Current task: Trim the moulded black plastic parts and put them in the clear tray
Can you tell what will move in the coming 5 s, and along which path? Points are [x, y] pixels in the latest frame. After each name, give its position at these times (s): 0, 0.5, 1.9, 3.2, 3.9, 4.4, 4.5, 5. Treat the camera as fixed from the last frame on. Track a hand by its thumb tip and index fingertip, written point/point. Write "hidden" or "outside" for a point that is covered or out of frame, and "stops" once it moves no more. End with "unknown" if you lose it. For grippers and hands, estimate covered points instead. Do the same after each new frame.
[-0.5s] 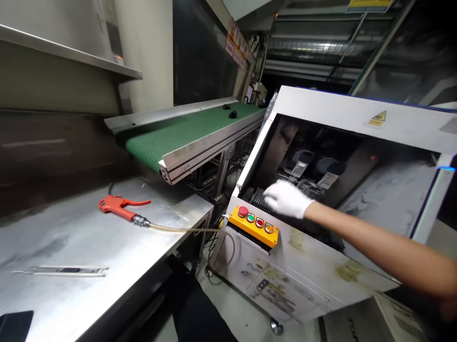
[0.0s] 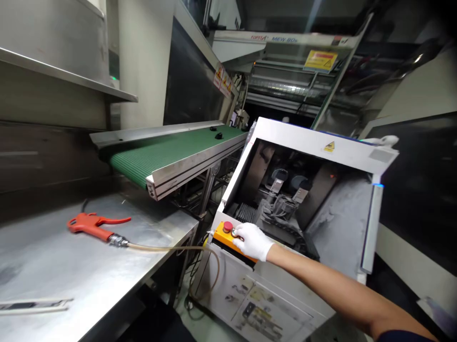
silver utility knife: [34, 306] [34, 306] [34, 306] [12, 311] [2, 307] [9, 301] [7, 299] [45, 277]
right hand: [234, 240]/[238, 239] [213, 260]/[210, 251] [5, 325]/[40, 308] [20, 311]/[54, 293] [7, 317]/[43, 301] [7, 314]/[37, 302] [11, 309]/[40, 300] [20, 307]/[50, 309]

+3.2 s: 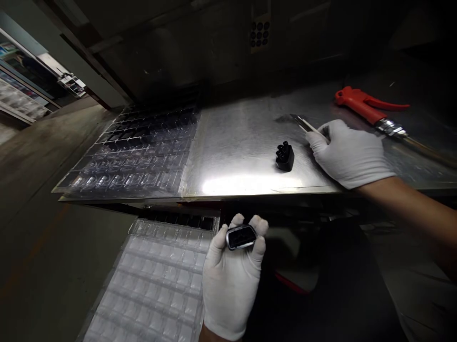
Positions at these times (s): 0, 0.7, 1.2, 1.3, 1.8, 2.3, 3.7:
black moulded plastic part: [241, 237] [230, 157] stops
black moulded plastic part: [284, 157] [284, 157] [285, 150] [279, 145] [277, 211] [261, 251] [272, 270]
silver utility knife: [311, 130] [311, 123] [314, 121] [314, 118] [362, 103] [284, 292] [277, 316]
left hand: [229, 230]/[239, 217] [242, 153]/[229, 142] [312, 146]/[286, 135] [306, 141]/[286, 139] [266, 174]/[290, 195] [250, 226]/[269, 242] [255, 239]/[272, 241]
right hand: [308, 135]/[321, 137] [303, 135]/[316, 138] [305, 132]/[313, 136] [307, 130]/[315, 136] [326, 127]/[336, 142] [295, 270]/[279, 267] [291, 294]/[288, 310]

